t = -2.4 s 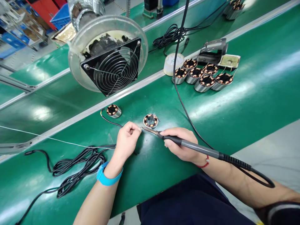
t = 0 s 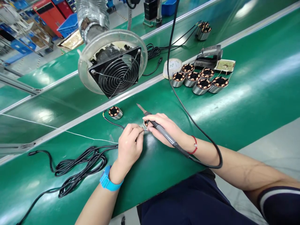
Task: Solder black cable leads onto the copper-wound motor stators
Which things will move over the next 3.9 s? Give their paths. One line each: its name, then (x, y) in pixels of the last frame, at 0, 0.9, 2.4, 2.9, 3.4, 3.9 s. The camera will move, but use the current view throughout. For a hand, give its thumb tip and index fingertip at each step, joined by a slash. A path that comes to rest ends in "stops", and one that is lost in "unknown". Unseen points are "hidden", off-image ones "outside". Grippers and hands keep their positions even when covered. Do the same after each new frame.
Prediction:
grey soldering iron: (163, 131) (183, 136) (195, 141) (182, 135) (165, 128) (157, 127)
thin silver solder wire: (63, 131) (65, 135) (74, 137) (70, 136) (64, 136) (61, 141)
right hand: (151, 126)/(144, 119) (159, 128)/(152, 121) (170, 136)/(165, 133) (160, 132)/(154, 120) (152, 125)/(144, 118) (153, 128)/(143, 120)

